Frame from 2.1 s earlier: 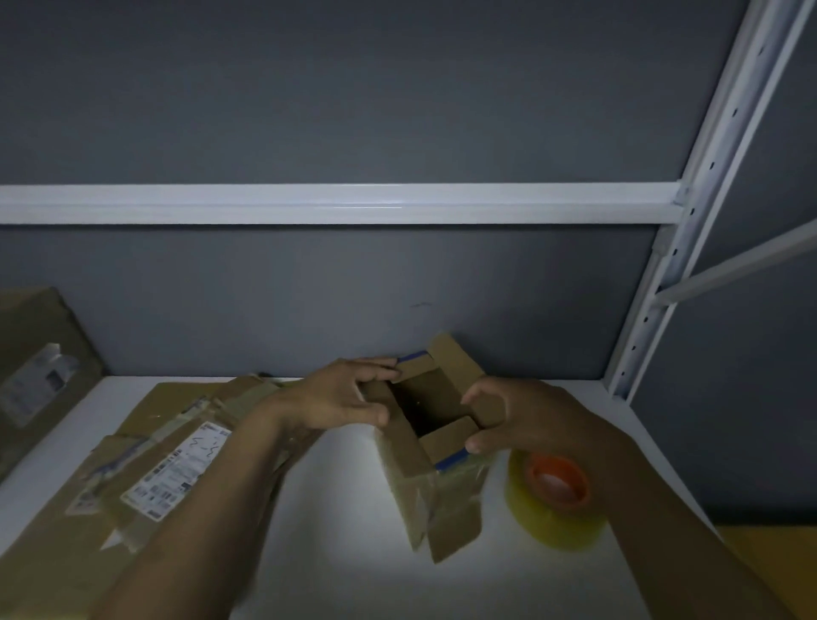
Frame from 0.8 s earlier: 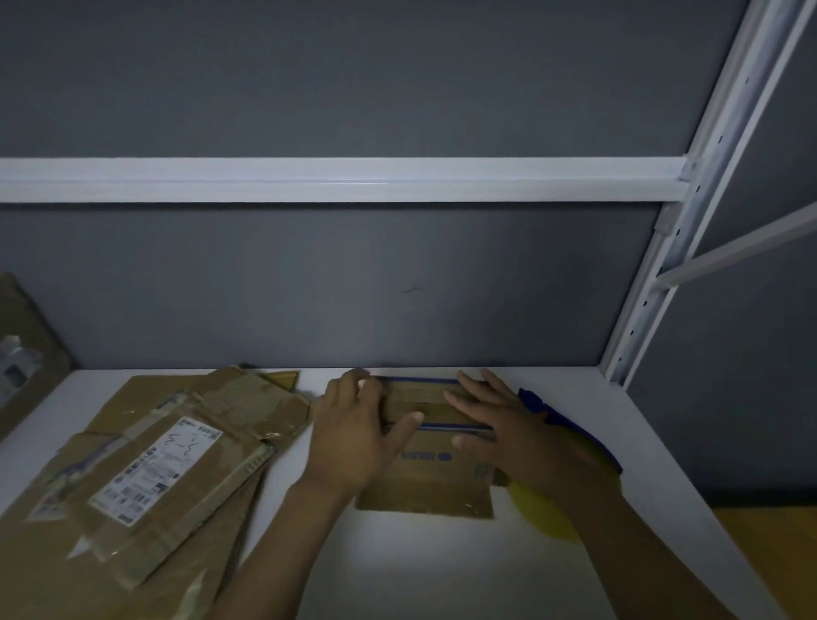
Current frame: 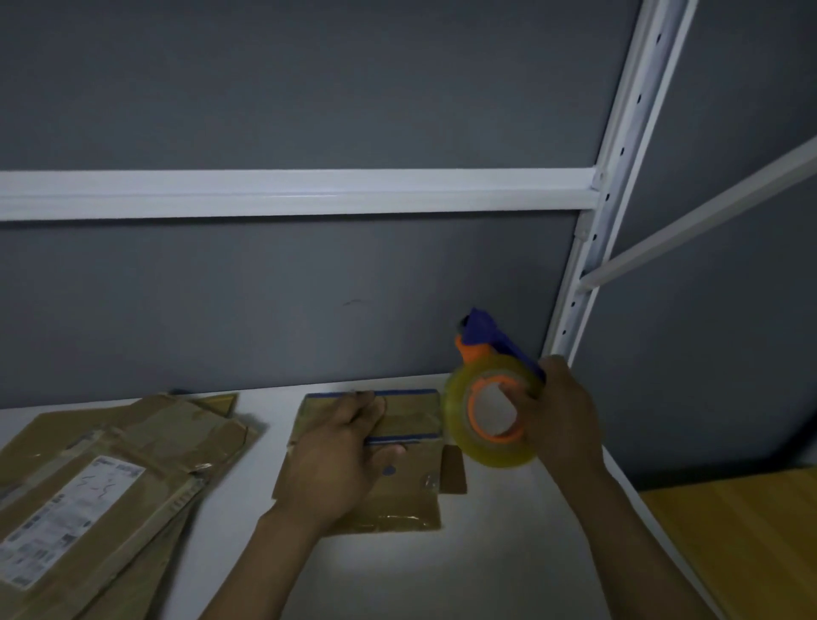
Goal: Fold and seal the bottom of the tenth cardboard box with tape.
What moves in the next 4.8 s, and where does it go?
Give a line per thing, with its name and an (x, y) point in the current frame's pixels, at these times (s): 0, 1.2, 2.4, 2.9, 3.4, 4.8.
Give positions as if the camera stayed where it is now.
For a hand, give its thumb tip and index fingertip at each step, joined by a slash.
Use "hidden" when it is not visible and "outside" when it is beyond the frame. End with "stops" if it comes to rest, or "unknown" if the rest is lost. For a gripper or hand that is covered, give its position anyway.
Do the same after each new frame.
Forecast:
small cardboard box with blue stripes: (380, 458) (379, 458) (390, 468) (388, 472) (362, 461) (370, 452)
blue and orange tape dispenser with tape roll: (493, 399) (422, 367) hidden (411, 398) (478, 405) (488, 455)
left hand: (405, 444)/(382, 399) (293, 321)/(298, 324) (311, 412)/(283, 404) (373, 466)/(341, 371) (337, 459)/(333, 383) (377, 463)/(370, 376)
right hand: (507, 382)/(528, 384) (438, 362)/(413, 301) unknown

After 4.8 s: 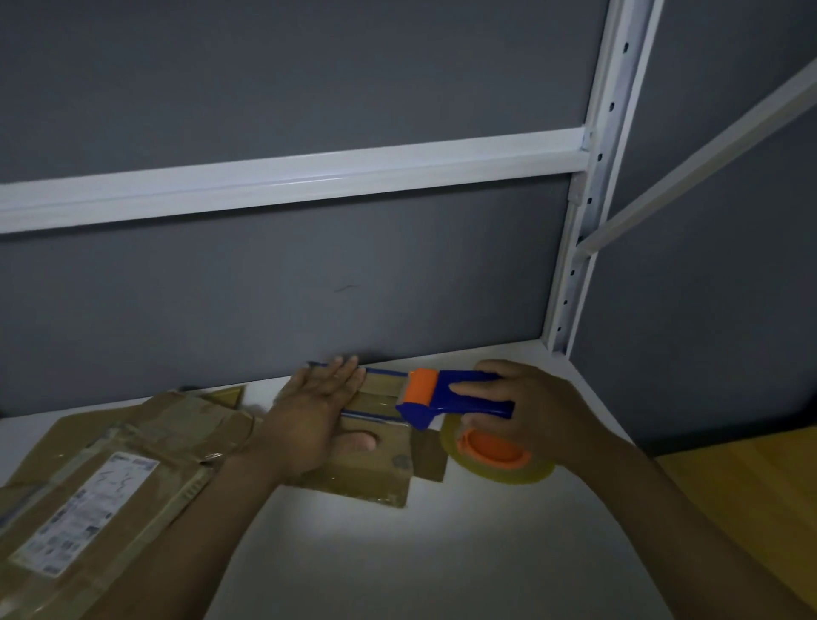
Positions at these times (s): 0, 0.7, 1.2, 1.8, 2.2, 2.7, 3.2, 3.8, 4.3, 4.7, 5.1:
small cardboard box with blue stripes: (364, 432) (338, 417) (340, 422) (353, 454) (352, 452) (339, 452) (324, 459) (359, 432) (380, 404) (369, 420) (369, 420)
blue and orange tape dispenser with tape roll: (485, 428) (497, 457) (464, 449) (489, 450) (505, 451) (505, 451) (505, 451) (505, 451) (498, 448) (470, 376) (458, 375)
left hand: (372, 442)/(365, 359) (376, 438)/(371, 358) (392, 434)/(375, 361) (399, 443)/(377, 367) (382, 452)/(376, 370) (376, 456)/(370, 368) (345, 468)/(334, 374) (360, 458)/(352, 396) (400, 415)/(377, 375) (425, 390)/(427, 370) (341, 328)/(385, 346)
right hand: (463, 413)/(448, 373) (469, 447)/(461, 396) (437, 425)/(431, 397) (491, 400)/(484, 394) (432, 391)/(423, 377) (395, 383)/(395, 369) (373, 400)/(360, 407) (392, 384)/(385, 353) (511, 429)/(518, 427) (471, 364)/(502, 341) (465, 366)/(466, 302)

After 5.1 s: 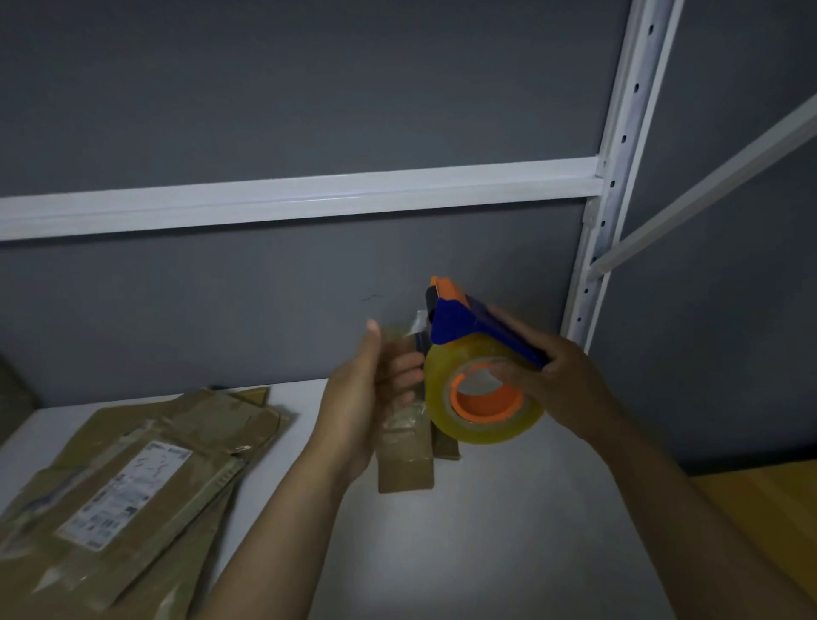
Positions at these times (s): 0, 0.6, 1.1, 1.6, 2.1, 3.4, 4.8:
small cardboard box with blue stripes: (406, 422) (406, 422) (406, 422) (372, 388) (388, 392) (398, 404) (378, 408)
blue and orange tape dispenser with tape roll: (481, 376) (509, 398) (507, 424) (453, 442) (495, 452) (519, 461) (516, 459)
left hand: (381, 325)/(416, 345) (351, 376)/(355, 382) (364, 398)/(367, 424) (363, 405)/(347, 371) (405, 461)/(386, 384) (394, 391)/(392, 370) (383, 397)/(385, 388)
right hand: (490, 365)/(493, 306) (501, 404)/(495, 350) (495, 428)/(484, 381) (443, 439)/(428, 386) (482, 449)/(466, 391) (498, 424)/(507, 434) (405, 427)/(402, 424)

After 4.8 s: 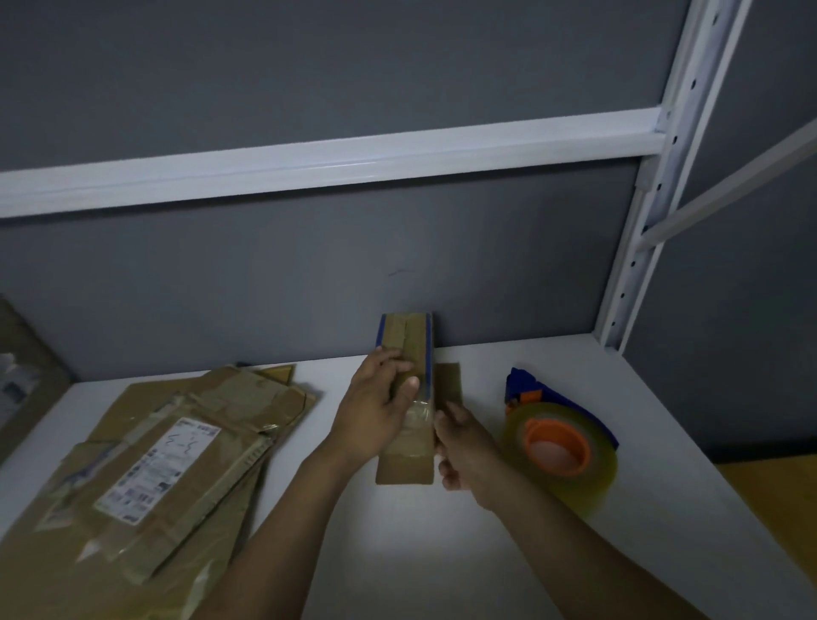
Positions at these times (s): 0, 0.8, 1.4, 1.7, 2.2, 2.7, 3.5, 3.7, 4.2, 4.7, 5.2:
small cardboard box with blue stripes: (408, 390) (406, 390) (404, 388) (407, 389) (410, 412) (399, 388) (438, 371) (434, 393) stops
blue and orange tape dispenser with tape roll: (558, 445) (558, 445) (558, 445) (558, 445) (558, 445) (558, 445) (540, 401) (524, 351) (509, 358) (551, 395) (534, 403)
left hand: (413, 378)/(414, 368) (378, 416)/(380, 374) (403, 400)/(379, 383) (391, 409)/(384, 375) (389, 388)/(376, 335) (378, 418)/(362, 384) (510, 386)/(483, 370) (497, 378)/(477, 331) (417, 284)/(437, 313) (392, 360)/(397, 373) (389, 379)/(398, 396)
right hand: (435, 409)/(432, 405) (424, 414)/(417, 376) (390, 397)/(412, 379) (426, 403)/(413, 372) (429, 406)/(416, 393) (450, 378)/(445, 353) (542, 385)/(570, 384) (532, 342)/(564, 313) (506, 361)/(507, 287) (540, 394)/(526, 337) (519, 415)/(501, 357)

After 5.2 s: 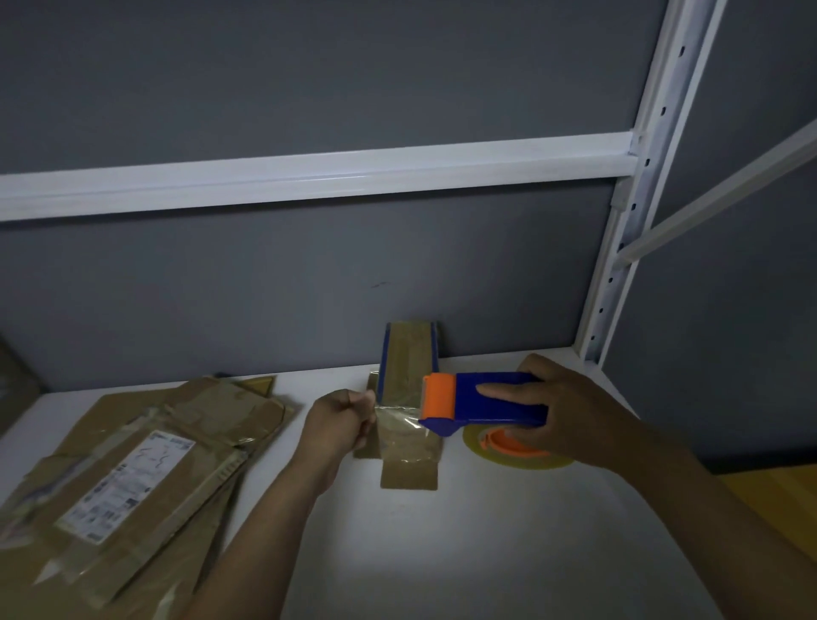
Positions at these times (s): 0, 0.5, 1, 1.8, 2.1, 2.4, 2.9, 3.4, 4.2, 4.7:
small cardboard box with blue stripes: (408, 403) (405, 400) (408, 401) (415, 402) (418, 402) (414, 400) (410, 402) (406, 401) (404, 401) (392, 431)
blue and orange tape dispenser with tape roll: (508, 419) (500, 426) (527, 446) (546, 461) (539, 466) stops
left hand: (368, 392)/(376, 410) (418, 433)/(379, 372) (426, 465)/(409, 381) (441, 477)/(417, 375) (434, 440)/(417, 372) (428, 458)/(418, 382) (367, 399)/(389, 369) (377, 422)/(386, 384) (404, 423)/(387, 395) (403, 454)/(396, 396)
right hand: (496, 430)/(479, 372) (491, 436)/(476, 371) (515, 456)/(497, 391) (515, 437)/(496, 390) (520, 436)/(510, 417) (451, 379)/(439, 371) (433, 415)/(412, 377) (432, 430)/(414, 381) (391, 416)/(413, 400) (449, 422)/(425, 399)

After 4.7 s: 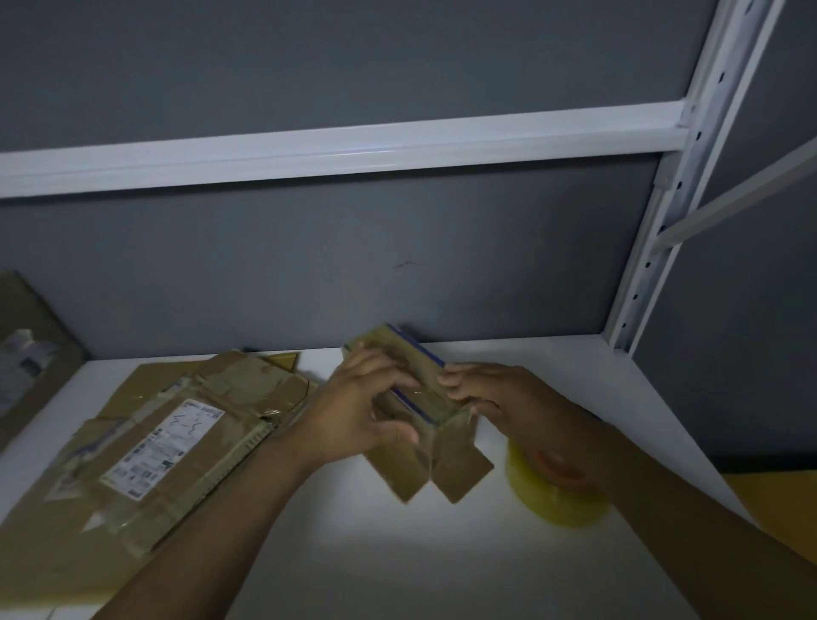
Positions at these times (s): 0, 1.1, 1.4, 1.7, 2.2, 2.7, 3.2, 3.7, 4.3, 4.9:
small cardboard box with blue stripes: (415, 409) (421, 419) (419, 420) (414, 405) (423, 377) (406, 414) (406, 406) (411, 406) (388, 394) outside
left hand: (424, 432)/(419, 376) (404, 425)/(344, 356) (397, 418)/(362, 405) (377, 413)/(362, 406) (383, 400)/(355, 387) (375, 427)/(314, 374) (385, 429)/(373, 410) (387, 418)/(337, 327) (355, 436)/(300, 377) outside
right hand: (471, 403)/(447, 380) (458, 375)/(490, 341) (474, 374)/(478, 412) (466, 383)/(472, 385) (479, 370)/(479, 365) (494, 369)/(479, 390) (483, 359)/(472, 354) (464, 389)/(463, 369) (439, 379)/(443, 367) outside

